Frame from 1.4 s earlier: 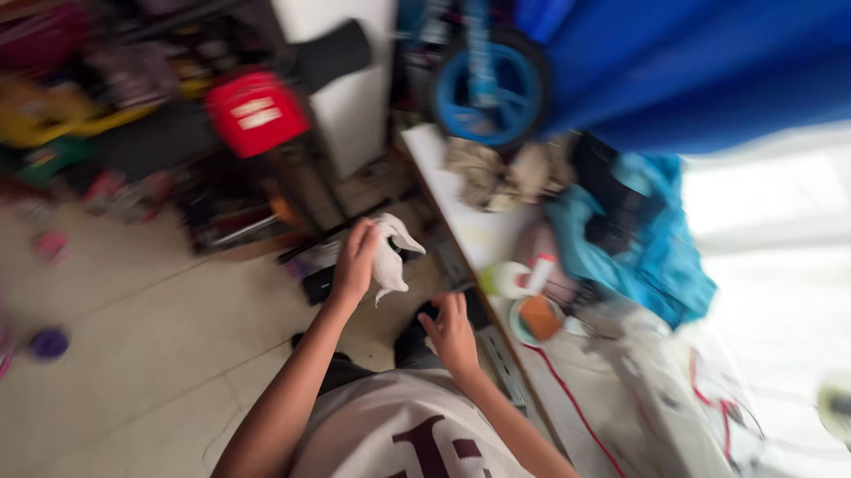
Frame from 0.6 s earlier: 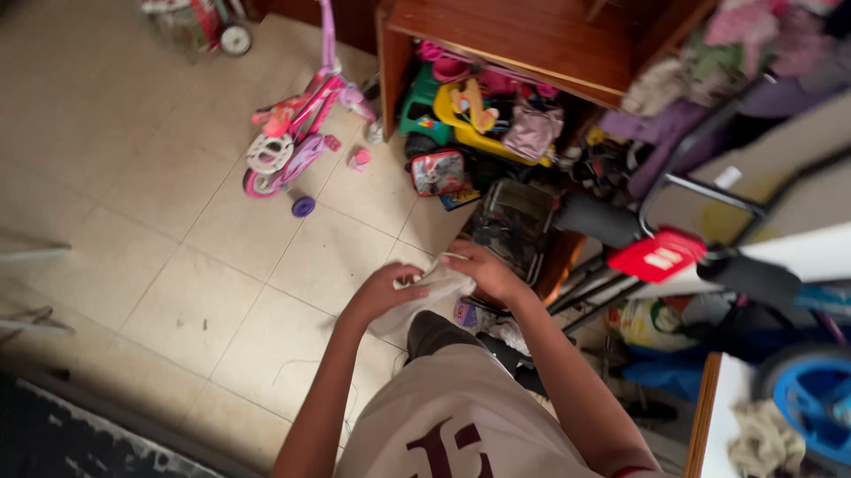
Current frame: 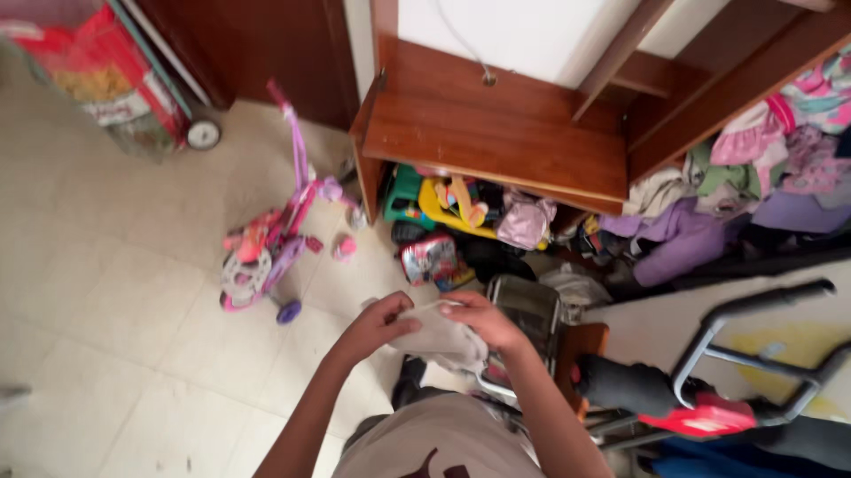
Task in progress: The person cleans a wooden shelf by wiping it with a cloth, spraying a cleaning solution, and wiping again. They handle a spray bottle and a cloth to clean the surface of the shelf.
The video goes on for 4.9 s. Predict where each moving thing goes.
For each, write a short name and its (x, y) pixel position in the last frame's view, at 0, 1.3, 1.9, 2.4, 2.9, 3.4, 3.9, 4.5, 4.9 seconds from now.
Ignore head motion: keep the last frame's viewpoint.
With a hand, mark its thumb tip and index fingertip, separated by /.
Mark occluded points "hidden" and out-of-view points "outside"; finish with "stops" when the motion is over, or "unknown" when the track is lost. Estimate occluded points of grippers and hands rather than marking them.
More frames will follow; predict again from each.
white frayed cloth: (436, 337) (403, 91) (404, 103) (439, 121) (396, 96) (482, 128) (555, 131) (583, 137) (535, 146)
left hand: (410, 309)/(409, 300) (350, 132)/(345, 118) (354, 137)/(347, 130) (357, 138)/(346, 132) (356, 143)/(348, 139) (388, 127)/(393, 88) (454, 155)/(472, 120) (454, 161)/(474, 129) (447, 155)/(460, 141)
right hand: (446, 309)/(439, 297) (394, 102)/(414, 81) (362, 109)/(368, 84) (432, 99)/(455, 94) (350, 101)/(357, 76) (483, 112)/(505, 109) (559, 121)/(584, 117) (586, 138)/(602, 128) (500, 139)/(518, 125)

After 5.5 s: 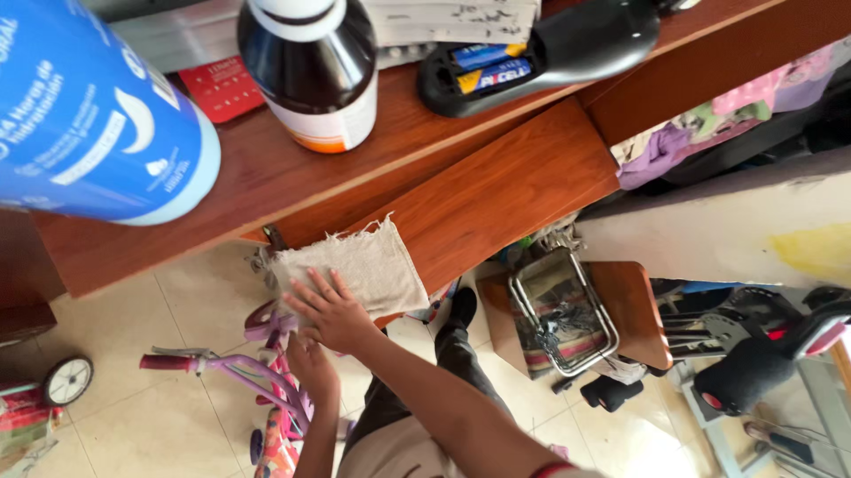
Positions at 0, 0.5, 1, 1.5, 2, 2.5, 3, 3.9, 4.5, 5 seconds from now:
white frayed cloth: (351, 272) (362, 251) (514, 189) (568, 172) (443, 234) (394, 312) (632, 425) outside outside outside
left hand: (311, 342)/(292, 332) (350, 308)/(330, 282) (444, 286)/(438, 259) (395, 305)/(361, 281) (317, 345)/(331, 337) (353, 352)/(364, 339) (606, 393)/(612, 391) outside outside outside
right hand: (300, 336)/(288, 295) (366, 254)/(370, 217) (519, 182)/(531, 149) (585, 165)/(588, 146) (404, 238)/(402, 219) (384, 312)/(389, 316) (668, 427)/(648, 417) outside outside outside

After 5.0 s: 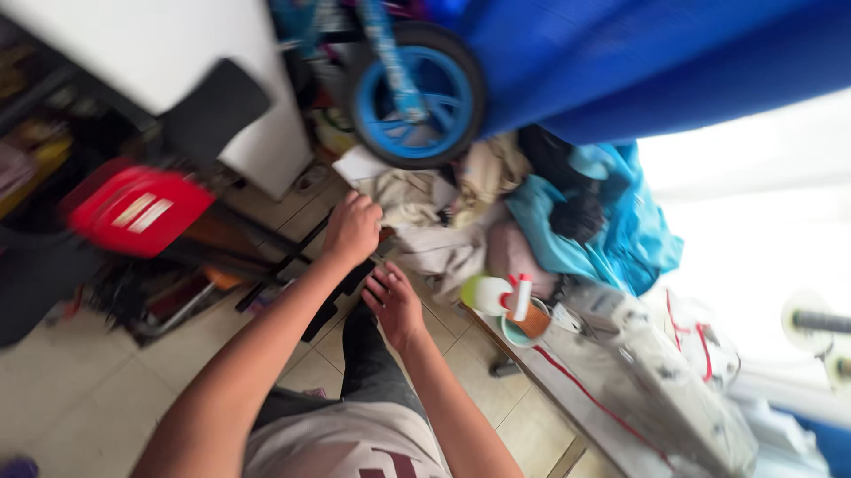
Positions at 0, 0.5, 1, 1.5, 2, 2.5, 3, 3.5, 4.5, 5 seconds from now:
beige cloth: (402, 197) (100, 391) outside outside outside outside outside outside outside outside
left hand: (374, 222)/(373, 221) (127, 438)/(138, 427) outside outside outside outside outside outside outside outside
right hand: (392, 277)/(387, 262) (135, 376)/(121, 370) outside outside outside outside outside outside outside outside

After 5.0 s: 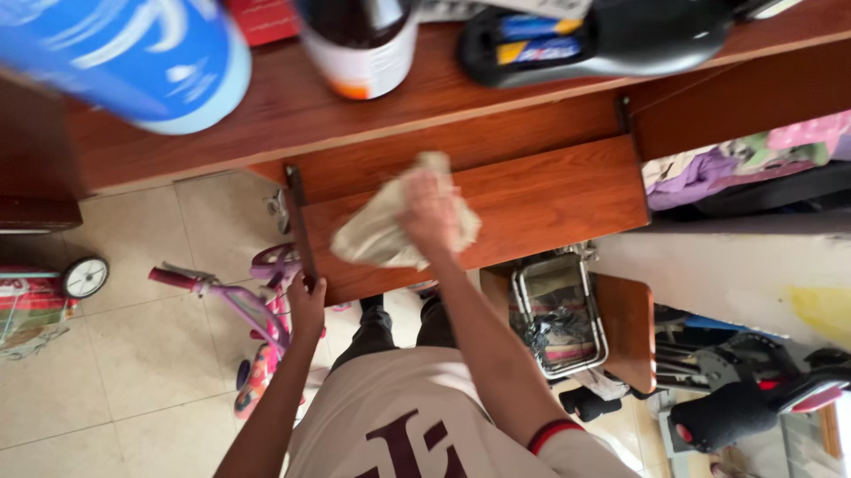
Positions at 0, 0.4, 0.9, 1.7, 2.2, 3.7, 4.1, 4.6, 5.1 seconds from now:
beige cloth: (406, 219) (553, 211) (584, 203) (663, 195) (593, 154) (507, 268) (580, 222) (772, 94) (581, 174)
wooden shelf board with metal rails: (472, 218) (470, 216) (495, 219) (501, 245) (451, 230) (440, 217) (474, 203) (469, 220) (469, 220)
left hand: (324, 280)/(308, 272) (332, 270)/(298, 270) (308, 291)/(306, 276) (333, 303)/(308, 294) (303, 236)/(283, 234) (321, 265)/(305, 246) (506, 246)/(524, 219) (530, 173)/(532, 137) (406, 252)/(387, 223)
right hand: (397, 213)/(410, 175) (570, 212)/(628, 216) (607, 203)/(612, 199) (687, 171)/(685, 174) (608, 153)/(649, 148) (522, 243)/(509, 250) (600, 208)/(596, 224) (759, 139)/(760, 130) (546, 178)/(555, 166)

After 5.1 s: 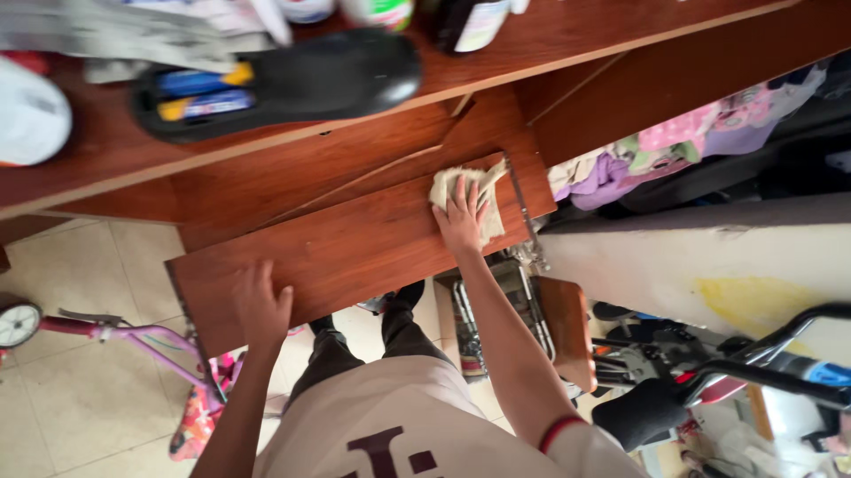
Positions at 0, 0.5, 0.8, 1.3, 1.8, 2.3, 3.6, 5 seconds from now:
beige cloth: (469, 199) (207, 297) (251, 265) (482, 221) (278, 270) (544, 208) (586, 477) (736, 477)
wooden shelf board with metal rails: (348, 252) (369, 235) (360, 235) (385, 240) (393, 232) (363, 229) (396, 259) (396, 259)
left hand: (290, 289)/(267, 263) (201, 341)/(205, 330) (219, 328)/(180, 319) (253, 320)/(254, 331) (203, 313)/(249, 315) (213, 313)/(234, 326) (581, 471)/(585, 460) (729, 452)/(725, 446)
right hand: (435, 205)/(446, 192) (190, 342)/(179, 313) (225, 295)/(218, 264) (439, 212)/(467, 199) (266, 303)/(249, 271) (521, 216)/(539, 200) outside outside

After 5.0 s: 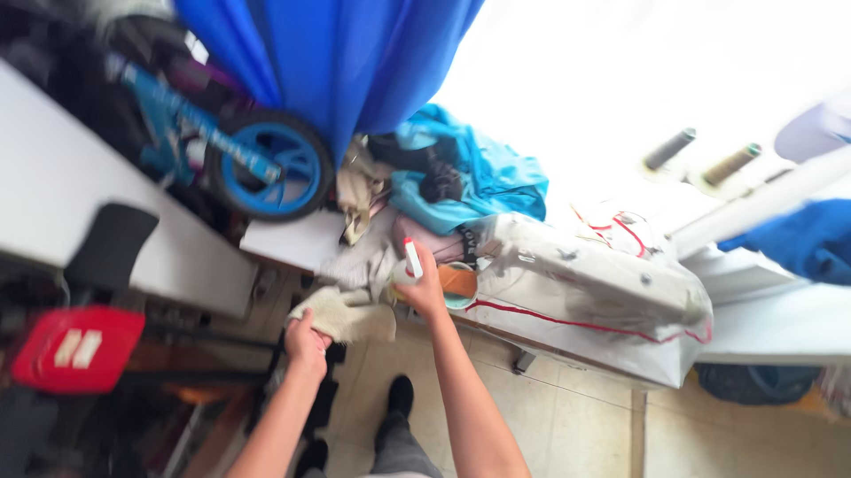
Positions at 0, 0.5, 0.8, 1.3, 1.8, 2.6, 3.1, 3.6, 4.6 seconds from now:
beige cloth: (344, 317) (290, 378) outside outside outside outside outside outside outside
spray bottle with green liquid: (407, 270) (412, 309) outside outside outside hidden hidden hidden hidden
left hand: (307, 308)/(314, 304) (269, 394)/(276, 389) outside outside outside outside outside outside outside
right hand: (397, 283)/(408, 246) (400, 283)/(401, 278) (271, 465)/(261, 463) outside outside outside outside outside outside

